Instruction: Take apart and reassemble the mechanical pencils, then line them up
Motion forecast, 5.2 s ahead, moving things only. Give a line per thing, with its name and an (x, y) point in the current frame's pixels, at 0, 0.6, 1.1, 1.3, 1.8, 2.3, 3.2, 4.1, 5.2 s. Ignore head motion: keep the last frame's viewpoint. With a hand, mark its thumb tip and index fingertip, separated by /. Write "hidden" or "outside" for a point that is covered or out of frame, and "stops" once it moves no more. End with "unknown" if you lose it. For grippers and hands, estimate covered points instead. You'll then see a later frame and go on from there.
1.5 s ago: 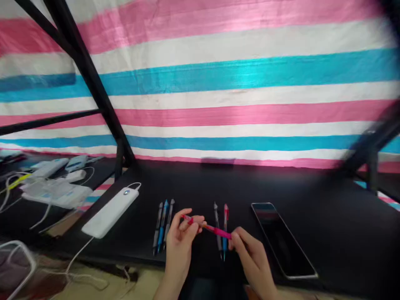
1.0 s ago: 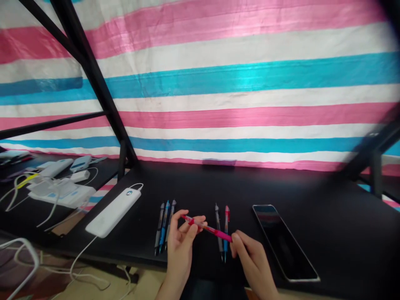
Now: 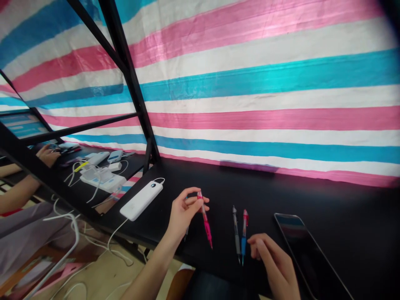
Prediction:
pink mechanical pencil: (206, 220) (198, 215) (195, 218) (194, 221) (206, 211) stops
gray mechanical pencil: (236, 232) (236, 232) (236, 232) (236, 232) (236, 232) (237, 241) (228, 229) stops
left hand: (204, 199)/(199, 191) (202, 193)/(199, 186) (201, 201)/(203, 193) (201, 203)/(202, 196) (227, 231)/(239, 229) (230, 232)/(240, 236) (224, 226)/(215, 222) (223, 222)/(213, 219) (221, 222)/(211, 218)

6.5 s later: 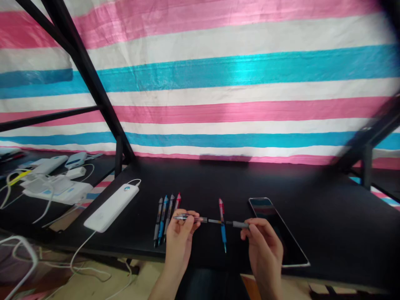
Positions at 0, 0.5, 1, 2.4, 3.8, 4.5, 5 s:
gray mechanical pencil: (211, 221) (210, 223) (208, 222) (205, 225) (184, 210) (185, 210) (181, 214)
left hand: (193, 216)/(187, 216) (201, 220)/(195, 221) (199, 219)/(192, 218) (198, 219)/(192, 216) (186, 191)/(182, 179) (189, 190)/(186, 180) (185, 196)/(190, 186)
right hand: (252, 223)/(249, 224) (232, 228)/(231, 225) (230, 229)/(231, 213) (227, 230)/(228, 248) stops

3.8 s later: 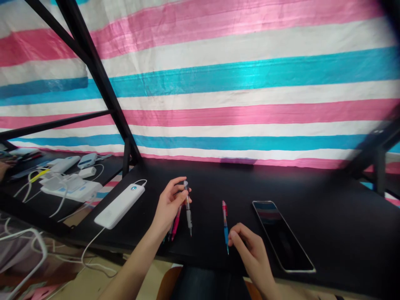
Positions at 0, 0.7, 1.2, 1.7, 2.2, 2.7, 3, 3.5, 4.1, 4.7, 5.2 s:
pink and blue mechanical pencil: (225, 226) (225, 226) (225, 226) (225, 226) (219, 218) (218, 221) (215, 220) (215, 221) (211, 220) stops
left hand: (190, 191)/(187, 180) (193, 191)/(190, 181) (189, 197)/(193, 187) (199, 208)/(213, 200) (211, 217)/(223, 218) (210, 217)/(202, 200) (208, 216)/(203, 212) (208, 216)/(203, 215) (202, 213)/(191, 203) (199, 214)/(192, 202) (204, 215)/(200, 212)
right hand: (230, 230)/(230, 246) (230, 231)/(231, 247) (230, 231)/(231, 247) (245, 227)/(243, 240) (238, 224)/(233, 225) (243, 221)/(239, 240) (237, 222)/(232, 237) (236, 226)/(230, 234) (231, 227)/(225, 237) (230, 227)/(224, 239) (226, 227)/(221, 237)

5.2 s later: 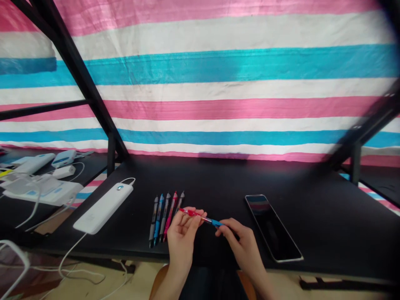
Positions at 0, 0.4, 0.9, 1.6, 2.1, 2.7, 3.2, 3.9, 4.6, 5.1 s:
pink and blue mechanical pencil: (204, 218) (205, 218) (205, 217) (205, 217) (205, 218) (206, 219) (207, 216) (212, 216) (209, 220) (207, 220)
left hand: (198, 214)/(193, 210) (198, 213)/(193, 212) (198, 212)/(192, 211) (197, 212)/(191, 210) (197, 212)/(191, 210) (196, 213)/(192, 212) (188, 211)/(186, 209) (185, 212)/(182, 211) (195, 214)/(190, 214) (200, 215)/(197, 216)
right hand: (220, 225)/(215, 234) (220, 226)/(218, 221) (226, 221)/(225, 233) (225, 224)/(224, 220) (228, 225)/(227, 221) (229, 227)/(227, 225) (234, 221)/(232, 219) (249, 221)/(247, 222) (239, 224)/(238, 225) (229, 224)/(226, 228)

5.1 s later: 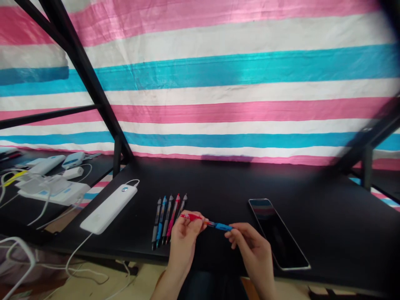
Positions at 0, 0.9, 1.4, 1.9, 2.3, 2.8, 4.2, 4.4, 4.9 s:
pink mechanical pencil: (173, 216) (173, 216) (173, 216) (173, 216) (173, 216) (173, 216) (173, 216) (173, 216) (160, 233)
gray mechanical pencil: (182, 205) (182, 205) (182, 205) (182, 205) (182, 205) (182, 205) (182, 205) (182, 205) (176, 221)
pink and blue mechanical pencil: (209, 223) (207, 223) (208, 224) (205, 222) (191, 225) (186, 216) stops
gray mechanical pencil with black tip: (156, 223) (156, 223) (156, 223) (156, 223) (156, 223) (156, 223) (156, 223) (156, 223) (156, 232)
left hand: (202, 218)/(199, 219) (197, 215)/(195, 216) (199, 218)/(197, 216) (194, 214)/(193, 209) (186, 206)/(178, 192) (185, 194)/(180, 184) (193, 203)/(197, 193) (190, 203)/(195, 194) (164, 261)/(182, 215)
right hand: (231, 228)/(228, 232) (232, 228)/(230, 241) (229, 227)/(230, 246) (230, 225)/(229, 243) (230, 225)/(227, 238) (229, 226)/(227, 240) stops

